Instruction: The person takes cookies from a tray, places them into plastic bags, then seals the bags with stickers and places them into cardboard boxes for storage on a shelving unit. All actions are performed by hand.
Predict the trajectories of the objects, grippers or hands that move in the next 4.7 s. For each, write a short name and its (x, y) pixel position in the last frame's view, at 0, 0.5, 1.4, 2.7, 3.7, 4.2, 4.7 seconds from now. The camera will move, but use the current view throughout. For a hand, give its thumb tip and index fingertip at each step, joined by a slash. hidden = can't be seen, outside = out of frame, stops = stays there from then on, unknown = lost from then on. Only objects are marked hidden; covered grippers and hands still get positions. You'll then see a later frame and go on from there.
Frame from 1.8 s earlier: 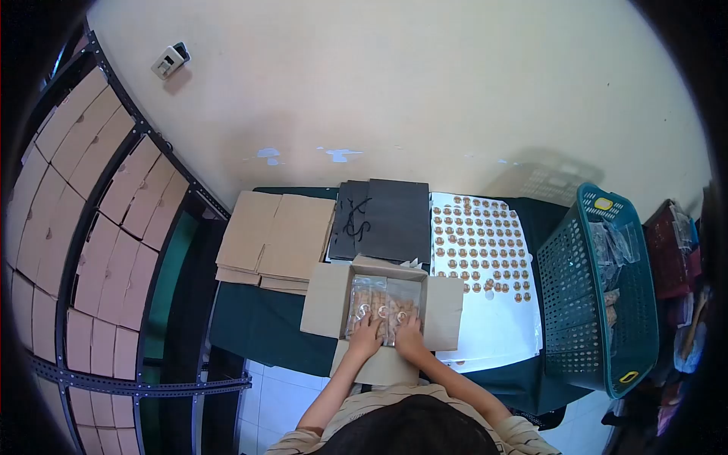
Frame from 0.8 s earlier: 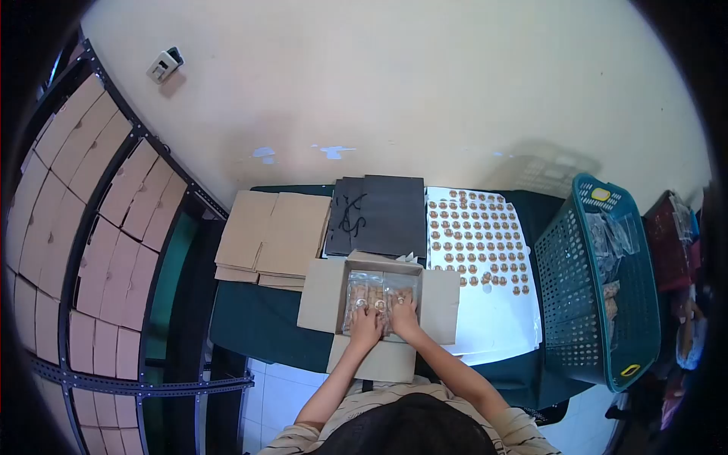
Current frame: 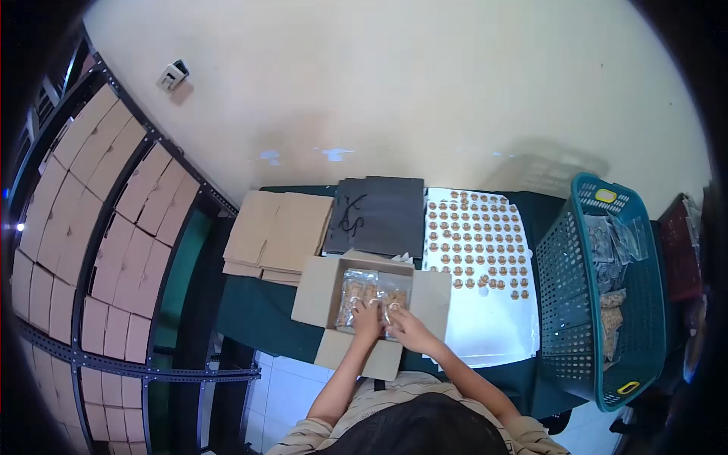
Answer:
clear zip bag of cookies: hidden hidden (602, 338) (547, 324) (449, 303) (417, 300) (384, 299)
left hand: (384, 324)/(378, 303) (385, 322)/(370, 302) (496, 339)/(497, 328) (528, 344)/(526, 321) (453, 318)/(453, 316) (427, 325)/(419, 304) (386, 309)/(382, 296)
right hand: (392, 330)/(393, 309) (540, 343)/(540, 327) (597, 336)/(598, 328) (576, 342)/(590, 303) (457, 333)/(455, 338) (509, 304)/(516, 299) (512, 297)/(519, 292)

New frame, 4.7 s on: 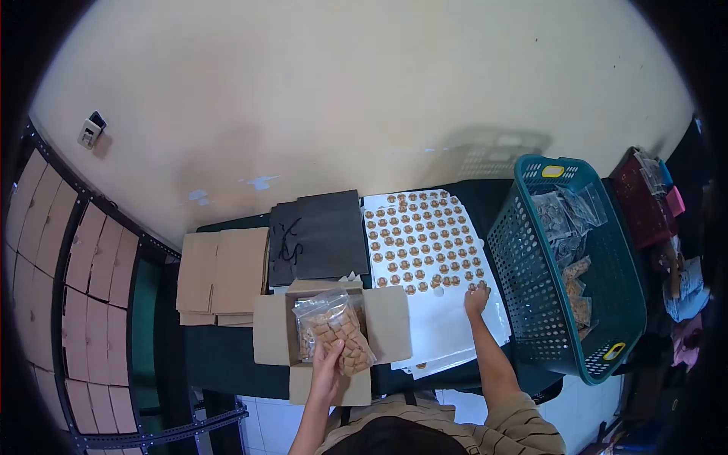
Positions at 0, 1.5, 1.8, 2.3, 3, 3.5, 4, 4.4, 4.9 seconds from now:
round brown logo sticker: (472, 288) (473, 287) (473, 287) (437, 293) (341, 344) stops
left hand: (340, 343)/(334, 329) (331, 332)/(329, 321) (329, 334)/(327, 322) (328, 334)/(327, 323) (325, 337)/(338, 329) (340, 347)/(340, 330) (333, 346)/(335, 330) (338, 351)/(333, 331) (331, 341)/(334, 333)
right hand: (472, 290)/(478, 284) (470, 286)/(476, 288) (473, 284)/(477, 287) (444, 295)/(441, 293) (351, 346)/(358, 329) (351, 347)/(360, 334) (349, 347)/(361, 331) (350, 343)/(356, 329) (342, 349)/(352, 329)

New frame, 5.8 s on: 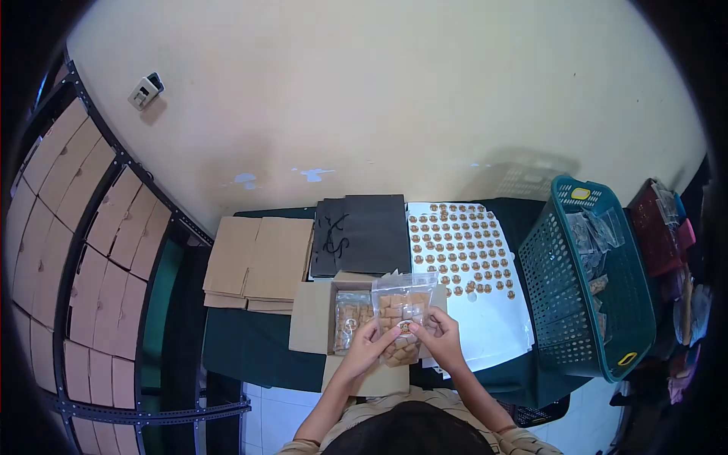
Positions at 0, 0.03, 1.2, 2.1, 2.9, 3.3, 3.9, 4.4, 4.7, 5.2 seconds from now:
clear zip bag of cookies: (403, 317) (403, 317) (409, 320) (396, 331) (397, 326) (392, 331) (374, 328) (379, 321) (389, 311) (391, 322)
round brown logo sticker: (405, 326) (405, 326) (409, 329) (399, 342) (397, 338) hidden hidden hidden hidden hidden
left hand: (399, 329)/(400, 320) (399, 329)/(400, 320) (408, 336)/(406, 321) (371, 305)/(373, 298) (369, 306)/(374, 306) (394, 326)/(393, 325) (354, 302)/(353, 301) (363, 307)/(356, 293) (392, 328)/(391, 313) (386, 325)/(390, 321)
right hand: (412, 326)/(413, 315) (411, 327)/(413, 316) (415, 318)/(420, 320) (406, 334)/(409, 321) (405, 335)/(408, 319) (399, 333)/(404, 330) (386, 330)/(396, 330) (391, 325)/(394, 328) (395, 322)/(394, 320) (395, 329)/(400, 320)

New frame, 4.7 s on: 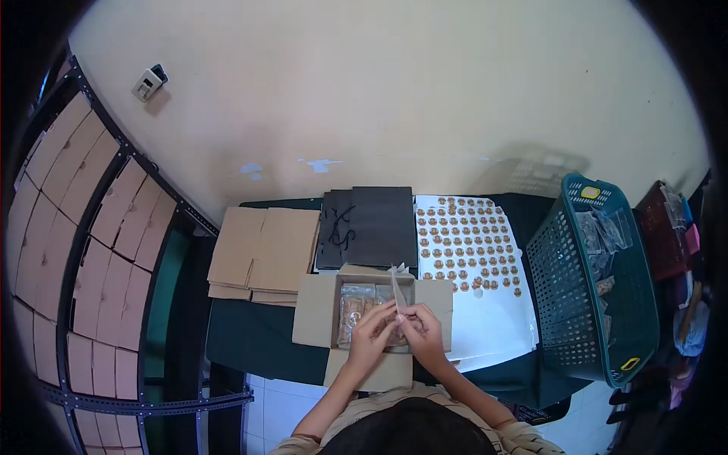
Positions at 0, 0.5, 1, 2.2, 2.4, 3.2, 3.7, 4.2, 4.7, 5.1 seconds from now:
clear zip bag of cookies: (395, 309) (396, 321) (378, 323) (422, 267) (409, 268) (389, 292) (358, 318) stops
round brown logo sticker: hidden hidden hidden (424, 284) (406, 287) (387, 297) (347, 317) (357, 315) hidden hidden
left hand: (397, 324)/(396, 308) (390, 321)/(395, 317) (361, 303)/(365, 305) (410, 313)/(408, 291) (394, 312)/(392, 290) (358, 320)/(352, 300) (295, 334)/(294, 324) (347, 334)/(348, 324) (473, 315)/(472, 309) (587, 341)/(592, 323)
right hand: (400, 318)/(399, 316) (400, 326)/(405, 317) (396, 331)/(403, 326) (420, 314)/(432, 283) (415, 318)/(419, 293) (398, 310)/(392, 303) (352, 325)/(363, 324) (365, 331)/(371, 321) (622, 337)/(624, 334) (644, 355)/(644, 354)

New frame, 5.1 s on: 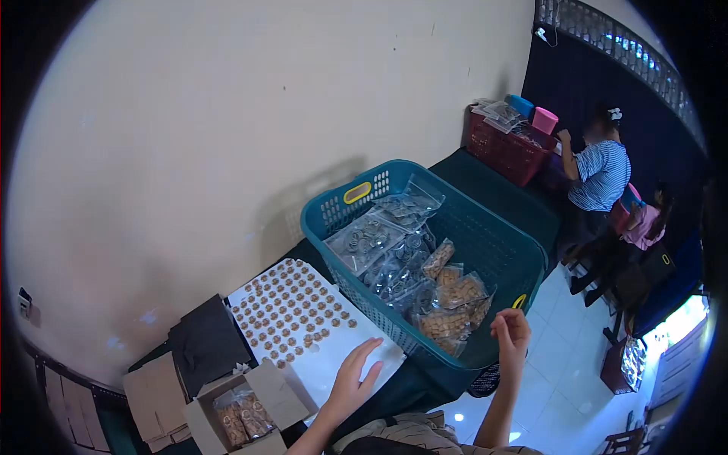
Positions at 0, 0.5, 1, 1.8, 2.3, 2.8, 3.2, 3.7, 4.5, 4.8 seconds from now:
clear zip bag of cookies: (444, 330) (444, 330) (438, 336) (438, 333) (440, 335) (455, 310) (328, 378) (257, 403) (222, 403) (217, 404)
left hand: (381, 364)/(378, 344) (422, 356)/(423, 331) (419, 350)/(423, 333) (417, 351)/(423, 333) unknown
right hand: (499, 317)/(498, 317) (442, 303)/(444, 289) (446, 331)/(434, 318) (441, 327)/(420, 315) (449, 345)/(430, 336) (462, 333)/(447, 314) (338, 377)/(332, 368) (352, 329)/(353, 323) stops

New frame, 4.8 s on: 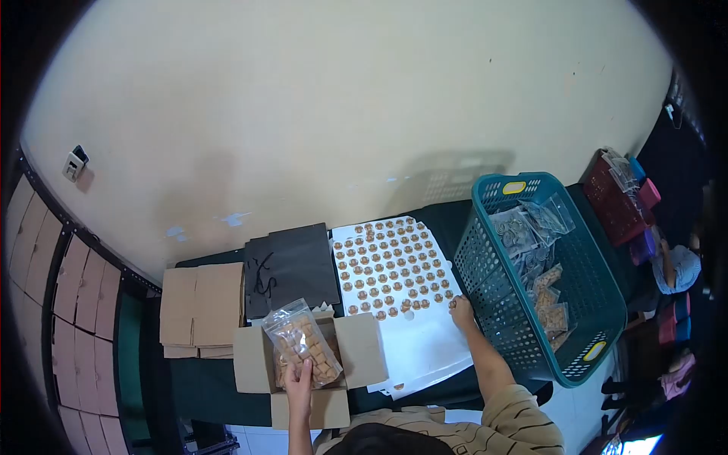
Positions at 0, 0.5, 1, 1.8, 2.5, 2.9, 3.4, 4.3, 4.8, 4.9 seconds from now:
clear zip bag of cookies: (303, 345) (300, 347) (299, 347) (305, 349) (303, 358) (306, 358) (316, 344) (295, 346) (289, 351) (288, 351)
round brown logo sticker: (453, 304) (452, 306) (451, 306) (453, 306) (453, 305) (452, 307) (448, 299) (314, 365) (280, 377) (279, 377)
left hand: (307, 362)/(306, 353) (303, 364)/(305, 362) (303, 363)/(304, 361) (309, 366)/(309, 361) (309, 373)/(308, 370) (315, 376)/(312, 369) (319, 365)/(317, 356) (300, 362)/(297, 342) (280, 359)/(292, 344) (279, 359)/(290, 343)
right hand: (450, 311)/(454, 304) (451, 305)/(454, 307) (451, 306)/(454, 307) (451, 308)/(454, 307) (452, 306)/(453, 308) (453, 309)/(453, 309) (450, 301)/(452, 298) (333, 357)/(333, 349) (300, 370)/(304, 354) (299, 369)/(305, 355)

